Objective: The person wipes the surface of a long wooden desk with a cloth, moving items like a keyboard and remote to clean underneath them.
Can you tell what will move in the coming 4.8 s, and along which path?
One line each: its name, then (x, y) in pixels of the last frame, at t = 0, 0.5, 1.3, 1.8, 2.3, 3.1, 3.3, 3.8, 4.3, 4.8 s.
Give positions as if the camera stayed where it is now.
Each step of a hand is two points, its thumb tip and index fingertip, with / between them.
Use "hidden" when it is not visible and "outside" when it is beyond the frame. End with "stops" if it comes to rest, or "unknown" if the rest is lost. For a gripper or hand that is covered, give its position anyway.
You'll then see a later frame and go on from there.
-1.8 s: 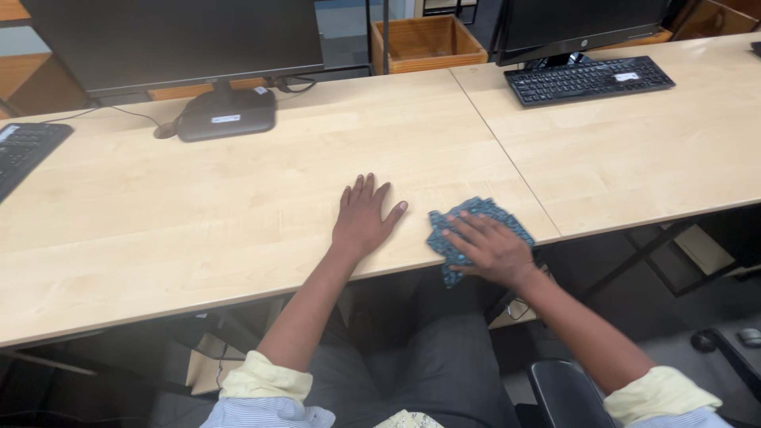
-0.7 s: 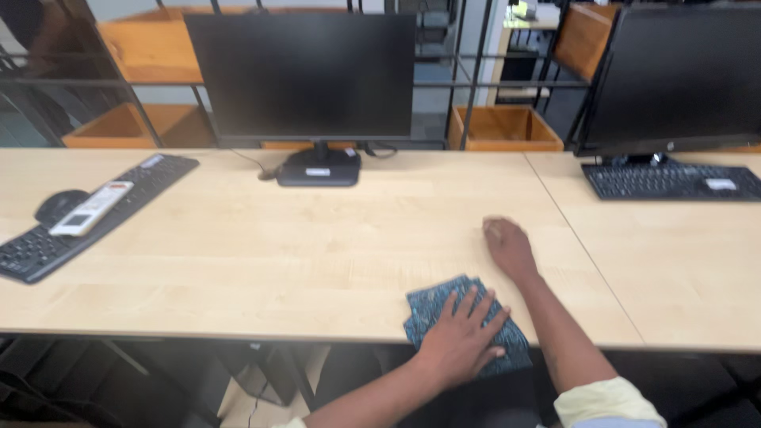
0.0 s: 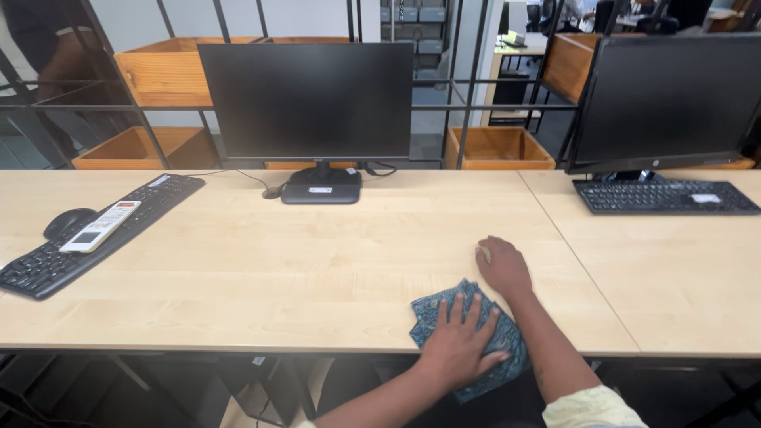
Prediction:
blue patterned cloth: (468, 338) (417, 339) (342, 335) (289, 330) (308, 299) (365, 271) (332, 282) (393, 268) (404, 253) (409, 238)
left hand: (506, 354)/(493, 308) (452, 360)/(437, 302) (371, 326)/(345, 291) (302, 323)/(294, 292) (328, 289)/(317, 264) (386, 266)/(370, 242) (357, 281)/(342, 251) (412, 271)/(400, 244) (341, 220)/(337, 214) (339, 223)/(334, 216)
right hand: (479, 250)/(482, 243) (479, 251)/(486, 244) (479, 250)/(487, 245) (480, 252)/(486, 247) (480, 253)/(485, 249) (454, 244)/(458, 236) (451, 244)/(456, 235) (436, 245)/(437, 233) (378, 268)/(377, 242) (386, 250)/(382, 230)

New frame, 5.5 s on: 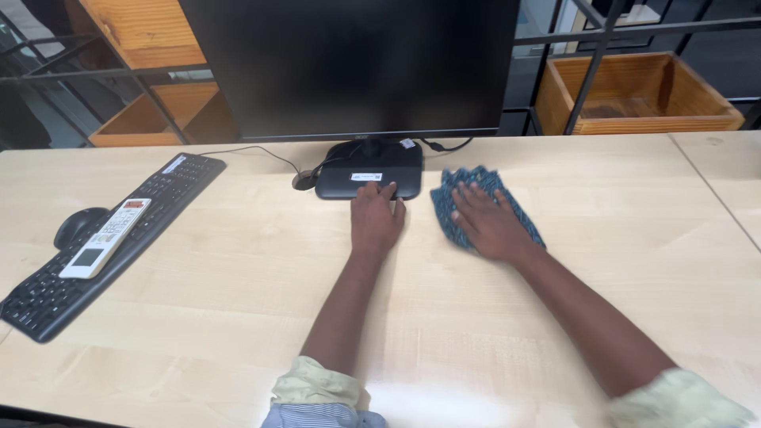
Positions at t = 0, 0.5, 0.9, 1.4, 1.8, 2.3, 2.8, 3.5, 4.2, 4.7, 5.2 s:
blue patterned cloth: (483, 212) (458, 184) (417, 193) (448, 197) (470, 180) (500, 179) (594, 189) (692, 163) (632, 160) (672, 185) (706, 246)
left hand: (401, 201)/(393, 184) (400, 194)/(394, 184) (381, 179)/(367, 173) (397, 190)/(385, 178) (415, 206)/(403, 190) (410, 199)/(398, 192) (513, 187)/(499, 172) (551, 166)/(531, 162) (548, 166)/(534, 162) (544, 166)/(529, 163) (542, 175)/(526, 167)
right hand: (453, 216)/(454, 191) (427, 184)/(430, 165) (389, 209)/(385, 182) (415, 208)/(421, 178) (438, 181)/(449, 158) (472, 184)/(480, 161) (556, 194)/(564, 168) (644, 158)/(665, 136) (586, 153)/(607, 134) (624, 180)/(642, 159) (651, 237)/(671, 209)

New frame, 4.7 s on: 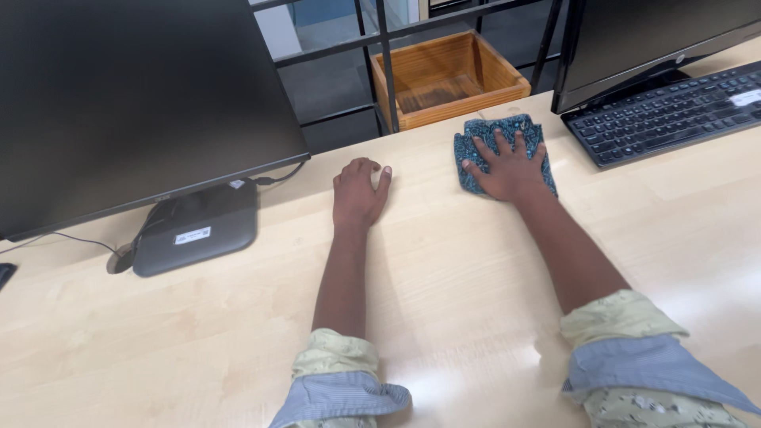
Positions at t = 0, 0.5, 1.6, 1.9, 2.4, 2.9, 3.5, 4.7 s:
blue patterned cloth: (503, 157) (540, 208) (516, 302) (470, 339) outside outside outside outside
left hand: (387, 171)/(377, 169) (390, 178)/(378, 172) (367, 308)/(336, 275) (363, 307)/(338, 278) (356, 308)/(347, 285) (348, 312)/(343, 291) (324, 337)/(331, 307) outside
right hand: (463, 164)/(475, 138) (495, 214)/(507, 181) (475, 327)/(472, 272) (433, 380)/(423, 320) outside outside outside (366, 367)/(370, 313)

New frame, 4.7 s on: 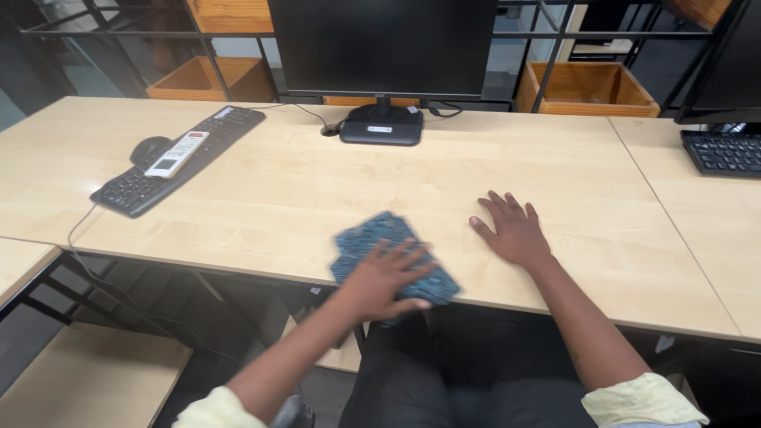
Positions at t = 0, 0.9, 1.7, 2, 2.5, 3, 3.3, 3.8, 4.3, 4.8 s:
blue patterned cloth: (389, 263) (351, 223) (358, 196) (415, 205) (420, 190) (455, 205) (458, 180) (465, 164) (439, 149) (388, 134)
left hand: (427, 309)/(435, 260) (395, 228)/(356, 194) (397, 193)/(372, 172) (446, 219)/(432, 184) (457, 196)/(436, 168) (419, 147)/(419, 145) (396, 156)/(388, 151) (399, 156)/(389, 151) (402, 152)/(389, 147) (396, 143)/(373, 129)
right hand: (474, 223)/(483, 200) (476, 220)/(486, 198) (473, 221)/(484, 199) (474, 221)/(484, 196) (472, 219)/(483, 197) (416, 212)/(420, 178) (420, 192)/(421, 167) (428, 173)/(437, 148) (438, 133)/(439, 139) (364, 156)/(359, 131)

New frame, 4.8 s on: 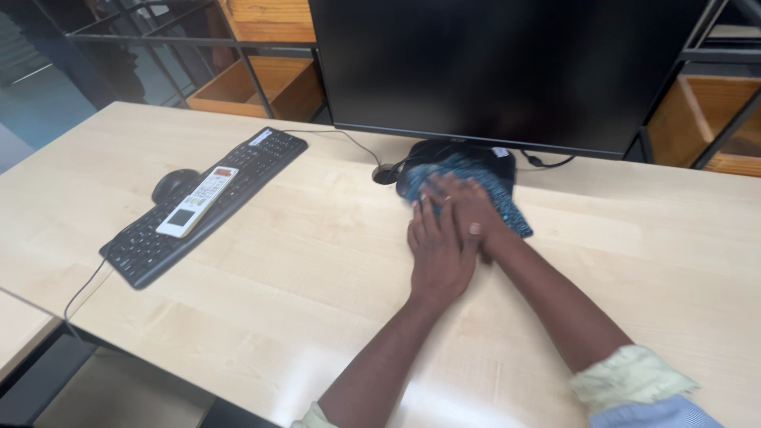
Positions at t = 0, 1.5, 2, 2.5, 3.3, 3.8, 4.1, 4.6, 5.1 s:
blue patterned cloth: (463, 194) (658, 206) (678, 212) (692, 240) (668, 283) (739, 296) (647, 284) (736, 280) outside
left hand: (477, 225)/(443, 194) (490, 247)/(465, 223) (485, 245)/(468, 223) (491, 249)/(470, 228) (570, 245)/(548, 227) (575, 245)/(550, 229) (576, 247)/(553, 230) (578, 243)/(557, 227) (581, 252)/(554, 225)
right hand: (425, 222)/(421, 184) (596, 198)/(616, 172) (622, 204)/(640, 177) (626, 228)/(649, 199) (599, 278)/(615, 240) (657, 282)/(680, 246) (590, 291)/(598, 249) (659, 272)/(678, 235) (689, 259)/(711, 221)

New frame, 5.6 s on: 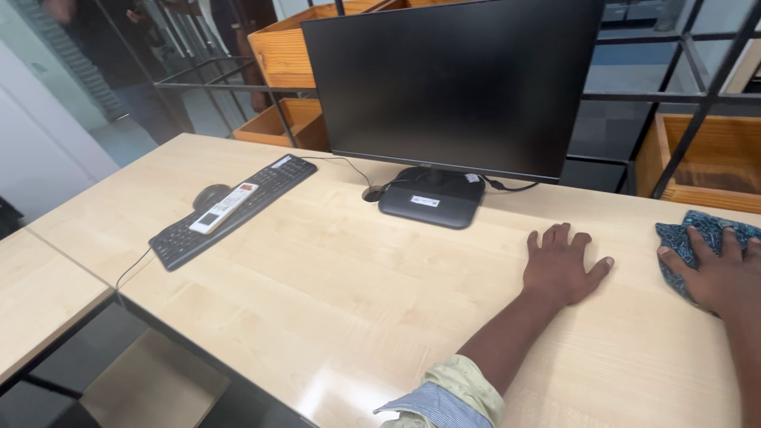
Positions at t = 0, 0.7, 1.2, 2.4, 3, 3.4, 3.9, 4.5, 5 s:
blue patterned cloth: (719, 262) (755, 274) (742, 263) outside outside outside outside outside outside
left hand: (609, 263)/(582, 236) (617, 265)/(588, 238) (611, 264)/(584, 241) (627, 346)/(599, 303) (621, 359)/(601, 318) (610, 349)/(595, 313) (613, 348)/(599, 311) (603, 350)/(592, 319) (602, 343)/(592, 311)
right hand: (656, 257)/(695, 227) (684, 266)/(717, 239) (664, 244)/(697, 220) (737, 427)/(755, 374) (737, 372)/outside (726, 371)/outside (726, 365)/outside (684, 400)/(693, 349) outside/(652, 386)

